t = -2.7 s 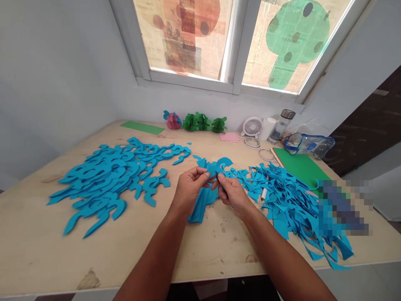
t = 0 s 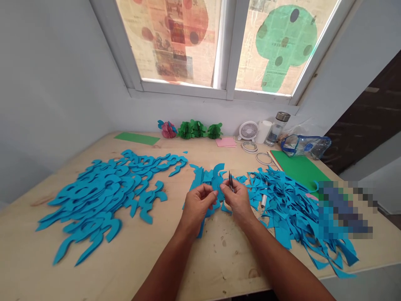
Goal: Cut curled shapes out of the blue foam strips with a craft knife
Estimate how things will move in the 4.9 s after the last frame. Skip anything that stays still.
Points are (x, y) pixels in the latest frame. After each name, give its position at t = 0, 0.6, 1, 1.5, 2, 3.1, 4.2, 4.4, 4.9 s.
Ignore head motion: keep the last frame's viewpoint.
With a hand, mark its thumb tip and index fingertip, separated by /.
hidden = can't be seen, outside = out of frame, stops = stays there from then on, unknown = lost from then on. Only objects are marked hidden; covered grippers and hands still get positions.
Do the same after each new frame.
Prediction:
small dark craft snips: (231, 181) (215, 192) stops
curled blue foam piece: (216, 180) (206, 177) (208, 178) stops
left hand: (220, 191)/(215, 196) (212, 187)/(208, 191) (211, 187)/(207, 191) (209, 188)/(206, 192) (209, 188)/(206, 191) (209, 185)/(206, 186) (211, 184)/(208, 188) stops
right hand: (220, 185)/(222, 188) (215, 185)/(212, 200) stops

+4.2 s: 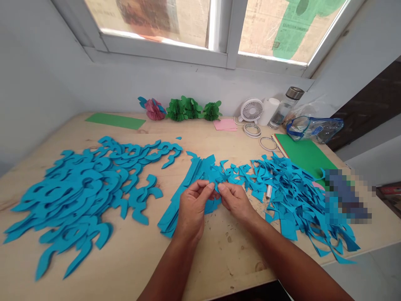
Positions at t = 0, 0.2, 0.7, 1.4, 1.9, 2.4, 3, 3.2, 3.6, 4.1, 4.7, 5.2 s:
small dark craft snips: (218, 192) (218, 192) (218, 190) (235, 179) (234, 182) (247, 172) (243, 174) (242, 174) (239, 177) (238, 176) (239, 182) (231, 190)
curled blue foam piece: (211, 175) (211, 174) (213, 176) (217, 179) (199, 173) (168, 169) (164, 186) (163, 190) (162, 199) stops
blue foam strip: hidden hidden hidden hidden hidden hidden (191, 175) (192, 172) (224, 175) (226, 176) (212, 165) (207, 169)
left hand: (216, 184)/(211, 187) (216, 184)/(212, 187) (216, 184)/(212, 186) (219, 186)/(215, 189) (208, 182)/(205, 186) (173, 181)/(169, 182) (189, 185)/(187, 179) (184, 183)/(186, 185) (215, 189)/(216, 188) (226, 190)/(223, 184) (223, 173)/(217, 175) (223, 173)/(219, 177)
right hand: (219, 184)/(221, 202) (219, 185)/(221, 202) (218, 185)/(218, 202) (223, 182)/(223, 187) (223, 183)/(225, 188) (236, 173)/(236, 168) (234, 176)/(230, 175) (233, 177)/(229, 175) (231, 176)/(226, 179) (228, 179)/(229, 183) (241, 171)/(230, 178) (229, 179)/(221, 190)

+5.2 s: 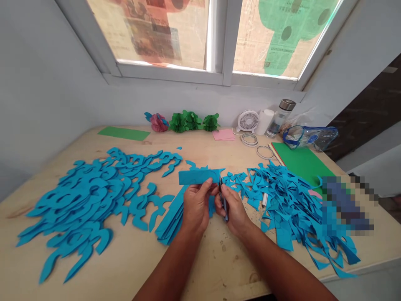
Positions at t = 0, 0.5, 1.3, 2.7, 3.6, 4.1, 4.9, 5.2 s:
left hand: (215, 181)/(212, 184) (215, 181)/(212, 184) (216, 182)/(212, 186) (216, 183)/(213, 192) (216, 184)/(213, 199) (215, 184)/(213, 196) (212, 184)/(209, 192) (213, 185)/(209, 192)

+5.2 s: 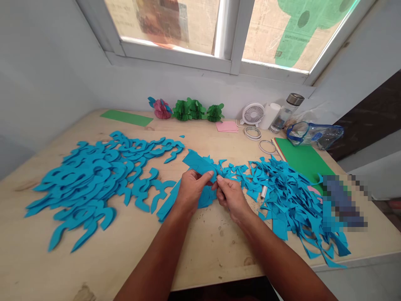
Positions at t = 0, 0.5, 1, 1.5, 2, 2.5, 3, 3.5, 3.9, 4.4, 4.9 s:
blue foam strip: (200, 165) (202, 164) (202, 164) (203, 165) (204, 165) (207, 165) (209, 166) (211, 167) (214, 167) stops

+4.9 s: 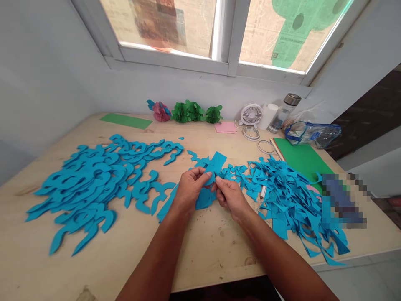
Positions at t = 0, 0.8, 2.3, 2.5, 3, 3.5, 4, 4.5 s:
small dark craft snips: (216, 182) (216, 182) (222, 185) (223, 188) (225, 192) (225, 195) (225, 194) (224, 189)
right hand: (215, 177)/(213, 191) (215, 177)/(213, 192) (221, 174)/(222, 191) (222, 174)/(223, 191) (222, 174)/(219, 191) (222, 175)/(218, 189) stops

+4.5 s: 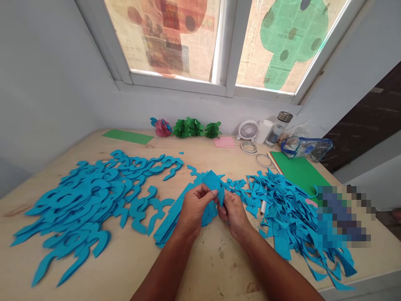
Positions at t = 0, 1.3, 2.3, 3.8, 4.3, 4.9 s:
small dark craft snips: (224, 205) (221, 197) (219, 195) (216, 201) stops
blue foam strip: (214, 185) (211, 189) (212, 191) (208, 197) stops
right hand: (224, 190)/(217, 203) (220, 191)/(220, 210) stops

